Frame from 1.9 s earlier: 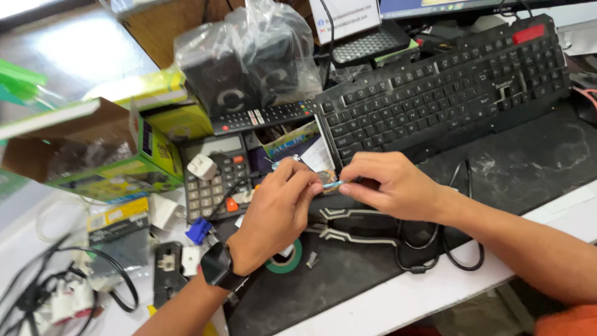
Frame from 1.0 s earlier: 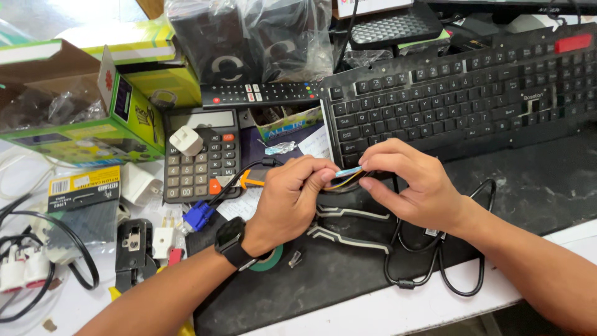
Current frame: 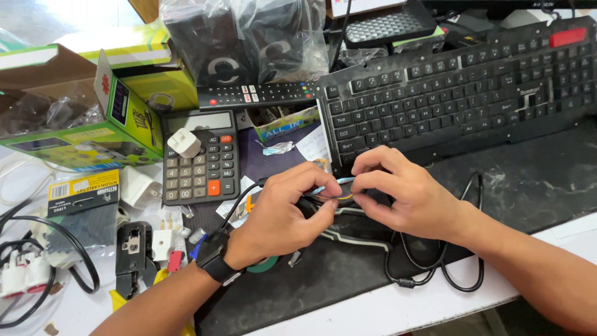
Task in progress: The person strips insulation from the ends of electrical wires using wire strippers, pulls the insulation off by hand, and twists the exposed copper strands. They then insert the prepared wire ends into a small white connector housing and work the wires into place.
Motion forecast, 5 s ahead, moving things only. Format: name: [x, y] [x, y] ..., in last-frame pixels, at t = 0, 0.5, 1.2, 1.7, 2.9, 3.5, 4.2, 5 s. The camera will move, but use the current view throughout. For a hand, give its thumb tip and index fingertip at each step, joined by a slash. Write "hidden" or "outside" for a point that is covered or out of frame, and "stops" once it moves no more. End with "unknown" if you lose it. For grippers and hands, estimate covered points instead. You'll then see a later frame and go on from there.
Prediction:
black VGA cable with blue plugs and exposed wires: [344, 189] [345, 190] [343, 189] [344, 189] [344, 201] [346, 209] [346, 214] [354, 198]
left hand: [333, 204]/[333, 192] [338, 208]/[345, 192] [341, 207]/[339, 199] [339, 203]/[339, 192] [334, 189]/[334, 186] [335, 200]/[339, 200] [339, 209]/[338, 207] [346, 209]/[351, 194]
right hand: [359, 201]/[357, 189] [359, 197]/[360, 187] [359, 196]/[360, 192] [366, 201]/[360, 191] [365, 204]/[358, 200] [365, 206]/[359, 202] [363, 216]/[356, 209] [365, 195]/[363, 192]

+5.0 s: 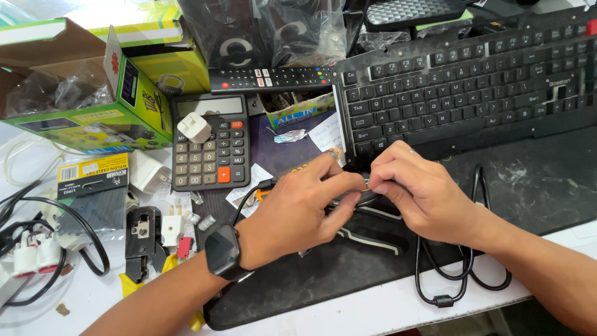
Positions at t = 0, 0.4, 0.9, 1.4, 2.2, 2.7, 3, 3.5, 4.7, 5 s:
black VGA cable with blue plugs and exposed wires: [366, 189] [365, 192] [368, 200] [352, 173] [349, 173] [368, 195] [365, 207] [367, 203] [365, 217] [365, 217]
black and grey wire strippers: [351, 225] [351, 225] [351, 225] [351, 225] [379, 232] [427, 160] [405, 190] [421, 174] [408, 207] [408, 208]
left hand: [358, 201]/[363, 186] [355, 202]/[359, 186] [356, 208]/[358, 197] [336, 168]/[342, 165] [329, 166]/[342, 168] [352, 193]/[367, 180] [357, 199]/[368, 184] [347, 198]/[349, 195] [354, 205]/[355, 215] [352, 206]/[353, 216]
right hand: [377, 187]/[376, 184] [375, 188]/[372, 182] [376, 192]/[379, 190] [376, 267]/[382, 226] [418, 252]/[392, 222] [398, 186]/[400, 166] [382, 206]/[385, 192] [389, 196]/[391, 183] [383, 213]/[383, 189] [381, 211]/[382, 189]

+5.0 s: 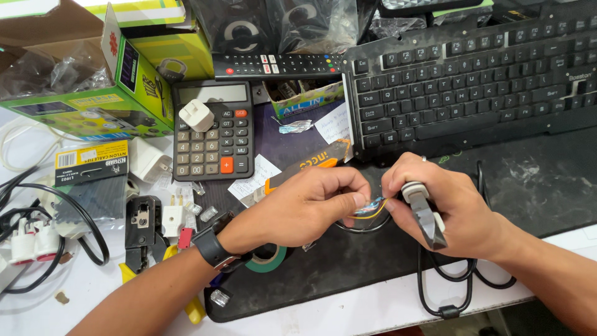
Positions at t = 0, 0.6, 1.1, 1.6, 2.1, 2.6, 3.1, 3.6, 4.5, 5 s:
black VGA cable with blue plugs and exposed wires: [370, 212] [366, 208] [367, 213] [370, 211] [362, 193] [374, 200] [367, 186] [361, 198] [348, 217] [349, 224]
black and grey wire strippers: [422, 206] [432, 210] [429, 227] [429, 223] [439, 175] [438, 180] [450, 125] [445, 135] [422, 182] [416, 191]
left hand: [358, 200]/[358, 210] [358, 197]/[375, 186] [359, 202]/[363, 192] [360, 202]/[367, 180] [355, 175]/[358, 173] [365, 207]/[365, 194] [356, 172]/[359, 175] [350, 173]/[359, 184] [344, 183]/[345, 198] [347, 190]/[347, 203]
right hand: [387, 207]/[390, 184] [391, 206]/[398, 185] [388, 210]/[398, 196] [389, 205]/[400, 192] [390, 192]/[396, 169] [389, 198]/[396, 176] [419, 158]/[400, 120] [420, 166]/[426, 141] [459, 200]/[434, 192] [462, 207]/[418, 197]

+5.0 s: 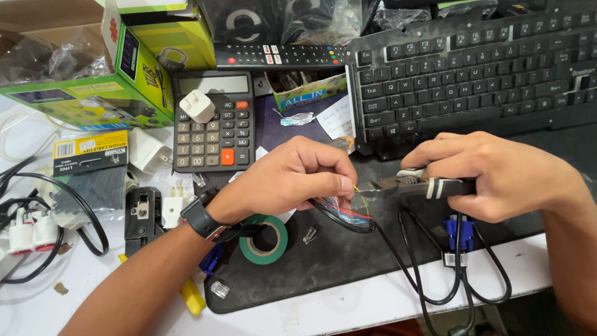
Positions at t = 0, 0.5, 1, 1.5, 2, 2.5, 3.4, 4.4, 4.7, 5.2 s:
black VGA cable with blue plugs and exposed wires: [350, 217] [349, 217] [363, 184] [360, 197] [367, 198] [367, 210] [359, 160] [345, 156] [345, 163] [351, 159]
black and grey wire strippers: [417, 186] [417, 186] [415, 158] [418, 145] [418, 163] [417, 172] [466, 99] [375, 142] [383, 134] [381, 136]
left hand: [348, 183]/[348, 197] [345, 185]/[347, 197] [345, 158]/[351, 168] [353, 169]/[355, 169] [355, 170]/[363, 172] [360, 179]/[362, 190] [334, 132]/[344, 132] [333, 142]/[345, 144] [332, 169]/[341, 152] [338, 166]/[342, 158]
right hand: [462, 202]/[419, 191] [451, 205]/[416, 189] [437, 175]/[420, 165] [453, 155]/[445, 140] [450, 177]/[420, 160] [449, 180]/[430, 171] [456, 162]/[459, 141] [391, 193]/[376, 172] [401, 187]/[377, 160] [408, 195]/[382, 172]

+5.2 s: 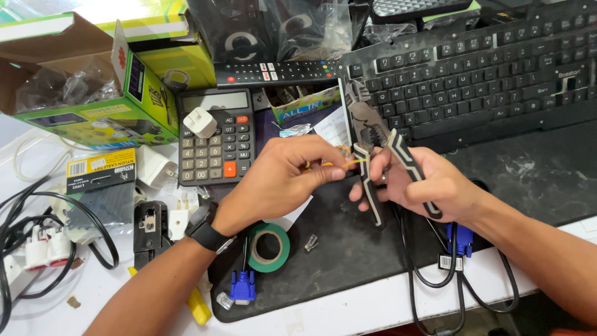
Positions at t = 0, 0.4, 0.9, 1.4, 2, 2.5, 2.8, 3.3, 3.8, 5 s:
black VGA cable with blue plugs and exposed wires: [349, 166] [350, 170] [344, 170] [345, 169] [348, 172] [350, 173] [344, 172] [347, 170] [343, 168] [364, 202]
black and grey wire strippers: [378, 143] [377, 151] [368, 160] [368, 161] [366, 170] [364, 174] [367, 168] [367, 166] [383, 147] [369, 161]
left hand: [337, 174]/[341, 166] [345, 169]/[347, 163] [340, 169]/[336, 172] [344, 166]/[337, 170] [343, 171]/[338, 174] [344, 175]/[336, 177] [359, 190]/[331, 180] [358, 184]/[328, 180] [360, 174]/[317, 178] [366, 233]/[316, 216]
right hand: [407, 199]/[380, 178] [418, 206]/[380, 184] [408, 218]/[369, 191] [398, 222]/[363, 186] [390, 226]/[364, 201] [384, 218]/[376, 208] [388, 216]/[379, 203] [383, 219]/[378, 205] [400, 204]/[388, 182] [377, 191]/[372, 180]

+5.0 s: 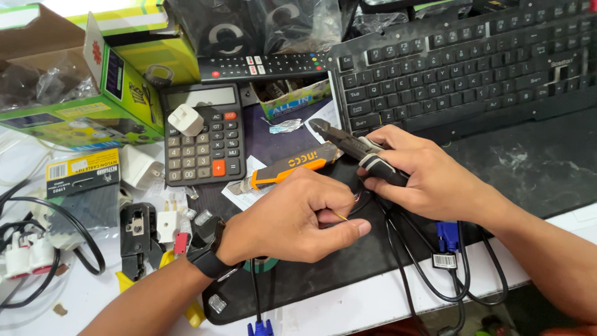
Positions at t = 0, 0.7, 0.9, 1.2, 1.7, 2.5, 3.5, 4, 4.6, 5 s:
black VGA cable with blue plugs and exposed wires: [357, 198] [356, 206] [355, 206] [356, 192] [358, 182] [350, 185] [343, 189] [344, 196] [346, 208] [344, 182]
black and grey wire strippers: [362, 156] [365, 167] [362, 169] [388, 128] [392, 133] [384, 146] [373, 162] [376, 167] [433, 109] [423, 118]
left hand: [360, 230]/[309, 213] [360, 222]/[303, 212] [363, 222]/[304, 211] [355, 175]/[328, 211] [332, 187]/[360, 171] [350, 168]/[349, 174] [345, 167]/[346, 180] [362, 171]/[351, 178] [354, 181]/[340, 191] [350, 166]/[343, 172]
right hand: [371, 185]/[365, 175] [376, 202]/[365, 194] [376, 203]/[373, 201] [383, 170]/[383, 164] [376, 179]/[375, 175] [414, 183]/[383, 171] [402, 203]/[384, 197] [395, 203]/[398, 196] [422, 159]/[429, 151] [427, 170]/[425, 158]

